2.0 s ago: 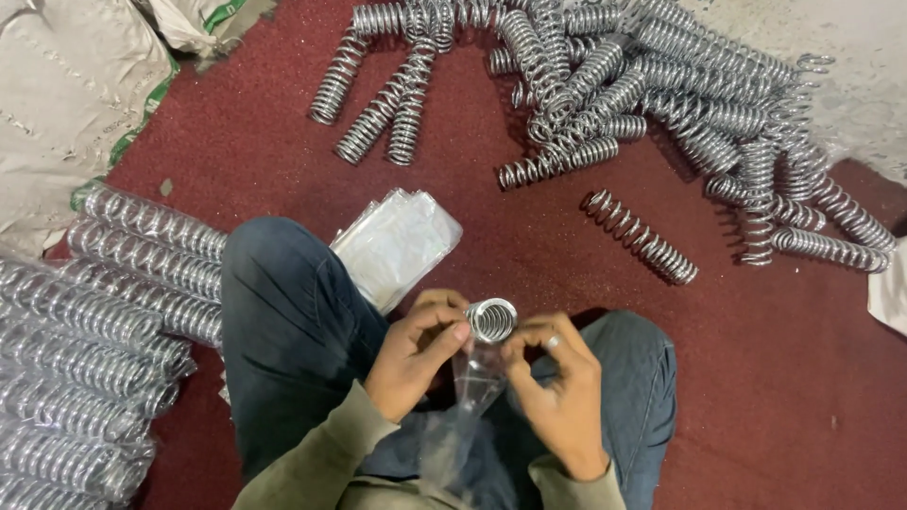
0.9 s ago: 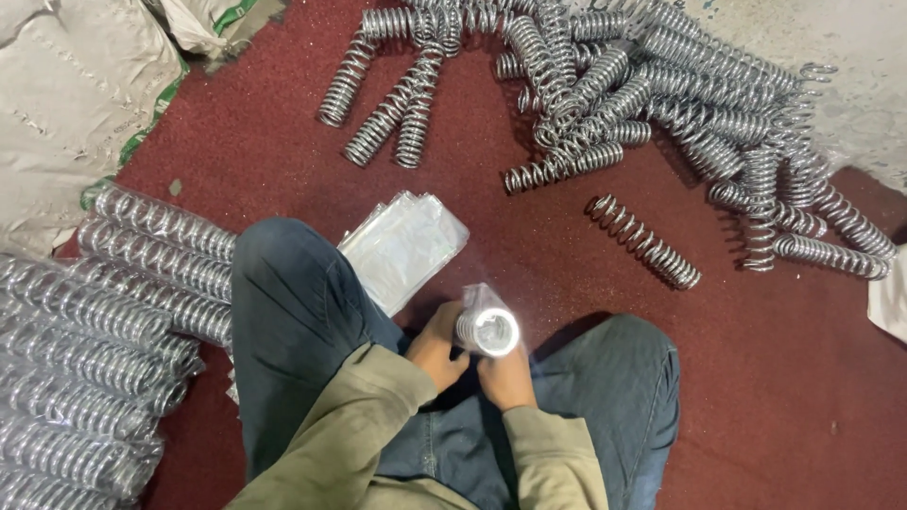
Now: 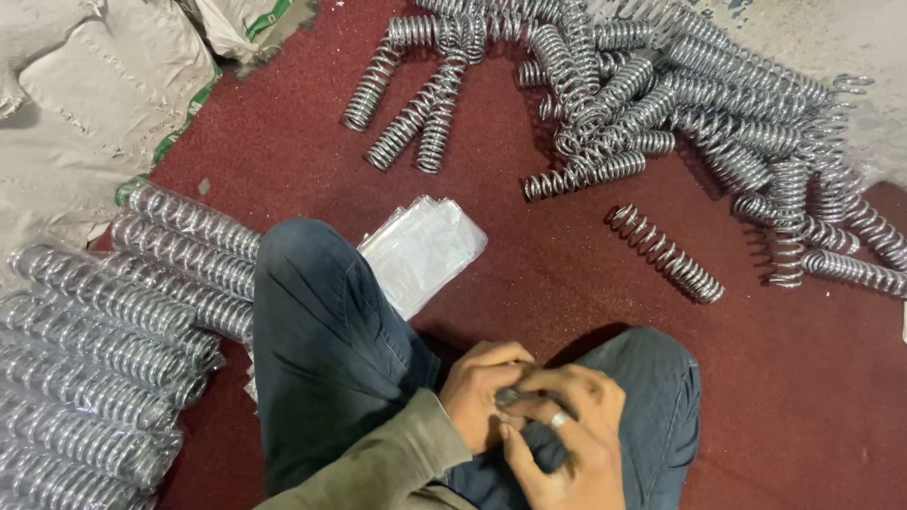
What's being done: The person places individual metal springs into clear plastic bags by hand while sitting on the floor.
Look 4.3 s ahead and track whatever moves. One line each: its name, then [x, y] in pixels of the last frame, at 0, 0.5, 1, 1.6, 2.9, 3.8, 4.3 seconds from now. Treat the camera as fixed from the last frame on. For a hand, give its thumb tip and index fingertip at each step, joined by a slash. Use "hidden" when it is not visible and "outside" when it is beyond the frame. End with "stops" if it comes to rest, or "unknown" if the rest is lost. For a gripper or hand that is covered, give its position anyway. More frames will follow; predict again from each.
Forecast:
chrome coil spring: [506, 398] [464, 402] [129, 273] [156, 258] stops
clear plastic bag: [506, 398] [464, 402] [129, 273] [156, 258] stops
chrome coil spring: [666, 254] [666, 254] [666, 254] [661, 248] [516, 308] stops
clear plastic bag: hidden hidden hidden [424, 253] [479, 242] [483, 448] [537, 378]
left hand: [527, 399]/[535, 391] [483, 420]/[482, 384] [239, 311]/[193, 258] [302, 271]/[277, 232] [428, 215]/[454, 214] [474, 351]/[490, 388] [508, 273]/[510, 287]
right hand: [509, 410]/[512, 406] [492, 414]/[493, 380] [487, 400]/[484, 382] [639, 274]/[687, 246] [503, 311]/[577, 243] [529, 383]/[525, 394] [545, 297]/[534, 296]

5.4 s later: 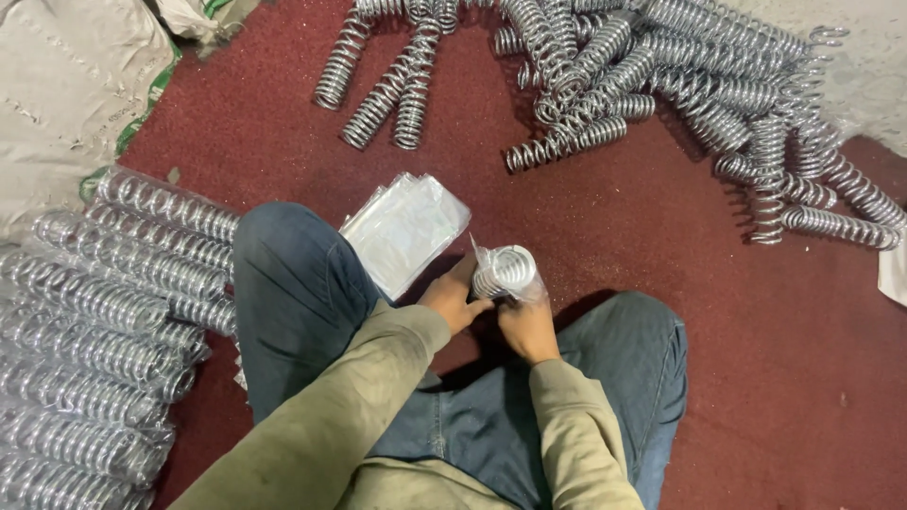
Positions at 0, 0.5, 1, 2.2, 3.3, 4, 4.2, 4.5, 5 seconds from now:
chrome coil spring: [503, 273] [501, 278] [505, 260] [464, 359] [216, 157] stops
clear plastic bag: [507, 275] [514, 275] [511, 251] [465, 358] [216, 157] stops
chrome coil spring: [565, 143] [565, 143] [565, 143] [565, 143] [563, 144] [545, 256] [490, 283] stops
clear plastic bag: hidden hidden hidden hidden [409, 234] [409, 234] [409, 229] [409, 149] [463, 393]
left hand: [494, 301]/[484, 259] [479, 307]/[476, 269] [499, 298]/[482, 274] [484, 372]/[472, 350] [337, 224]/[336, 217] [373, 207]/[366, 206] [360, 195]/[352, 178] [379, 162]/[376, 169] [451, 326]/[485, 321]
right hand: [498, 303]/[503, 273] [574, 256]/[578, 263] [488, 321]/[501, 281] [486, 367]/[482, 329] [507, 183]/[532, 160] [575, 230]/[565, 251] [479, 262]/[497, 283] [503, 262]/[515, 249] [556, 316]/[540, 323]

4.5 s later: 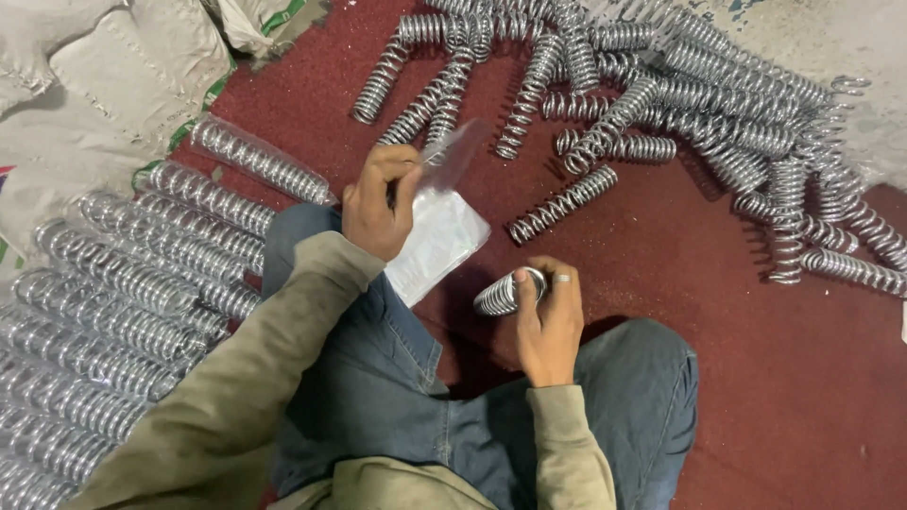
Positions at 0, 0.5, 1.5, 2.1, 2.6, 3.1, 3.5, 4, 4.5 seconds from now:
chrome coil spring: [510, 292] [513, 289] [526, 291] [518, 301] [517, 305] [487, 329] [511, 315] [515, 341] [503, 350]
clear plastic bag: [446, 163] [478, 392] [511, 362] [488, 301] [540, 295] [486, 323] [522, 312] [513, 339] [501, 349]
left hand: [415, 175]/[411, 181] [471, 331]/[503, 329] [511, 294]/[510, 305] [474, 288]/[469, 282] [497, 325]/[503, 285] [497, 393]/[479, 320] [527, 343]/[520, 294] [542, 352]/[542, 348] [523, 367]/[524, 328]
right hand: [523, 277]/[535, 266] [573, 328]/[557, 336] [552, 301]/[552, 307] [522, 298]/[521, 288] [522, 328]/[527, 302] [492, 370]/[491, 335] [534, 321]/[556, 295] [527, 352]/[528, 347] [520, 349]/[534, 294]

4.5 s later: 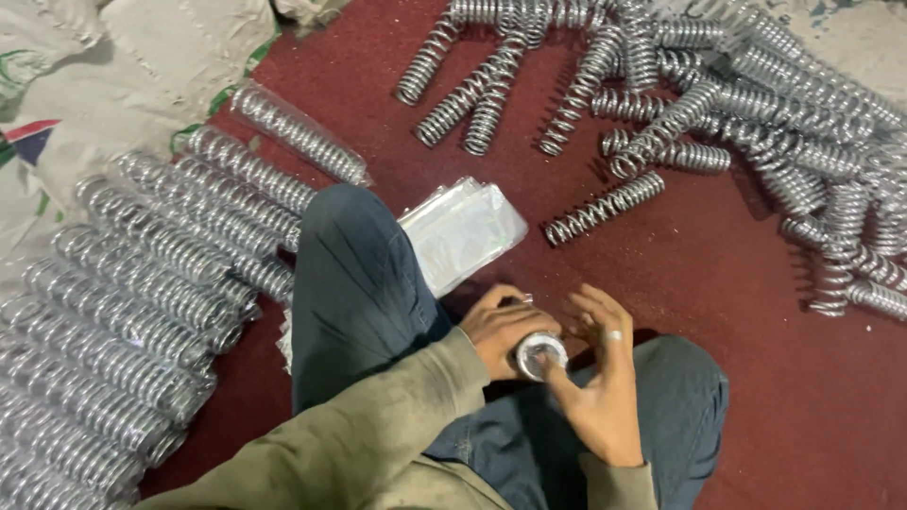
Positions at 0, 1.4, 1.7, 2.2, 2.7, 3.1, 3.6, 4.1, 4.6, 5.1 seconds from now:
chrome coil spring: [539, 356] [239, 179] stops
clear plastic bag: [539, 356] [239, 179] stops
chrome coil spring: [604, 208] [580, 251] [540, 306] [556, 310] stops
clear plastic bag: [461, 234] [471, 232] [467, 222] [535, 355] [519, 440] [477, 463] [444, 467] [476, 416] [494, 417] [502, 424]
left hand: [550, 371]/[555, 332] [468, 218]/[444, 193] [434, 180]/[436, 184] [536, 316]/[546, 308] [545, 385]/[550, 403] [505, 337]/[499, 384] [452, 325]/[465, 360] [485, 342]/[504, 360] [527, 386]/[530, 384] [497, 328]/[510, 376]
right hand: [554, 355]/[575, 301] [592, 235]/[610, 249] [549, 279]/[562, 284] [589, 326]/[590, 316] [609, 387]/[603, 389] [506, 419]/[513, 386] [479, 495]/[455, 427] [500, 399]/[513, 400] [549, 386]/[550, 379] [562, 389]/[555, 398]

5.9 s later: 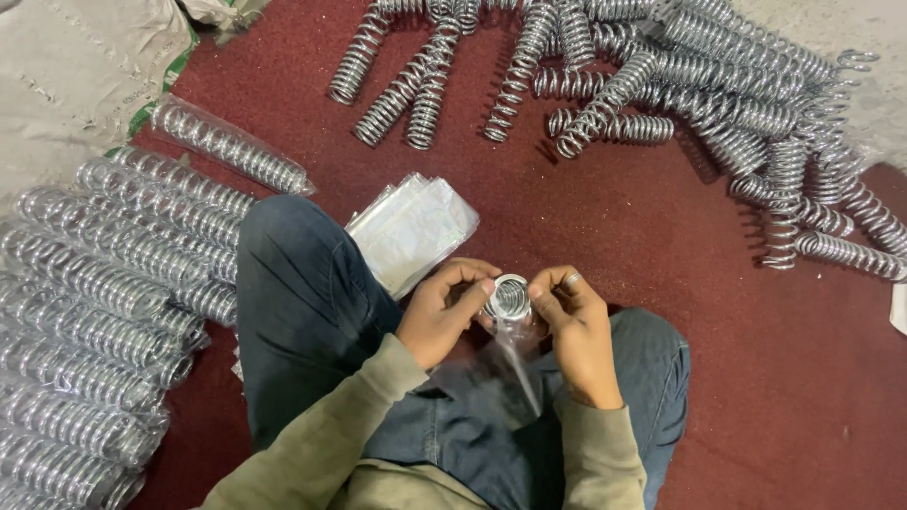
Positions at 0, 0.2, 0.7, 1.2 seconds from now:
clear plastic bag: [503, 361] [522, 347] [503, 305] [509, 312]
left hand: [493, 283]/[493, 291] [501, 264]/[504, 273] [479, 276]/[483, 285] [471, 311]/[479, 321]
right hand: [529, 288]/[528, 295] [532, 274]/[527, 285] [521, 296]/[514, 286] [515, 293]/[509, 284]

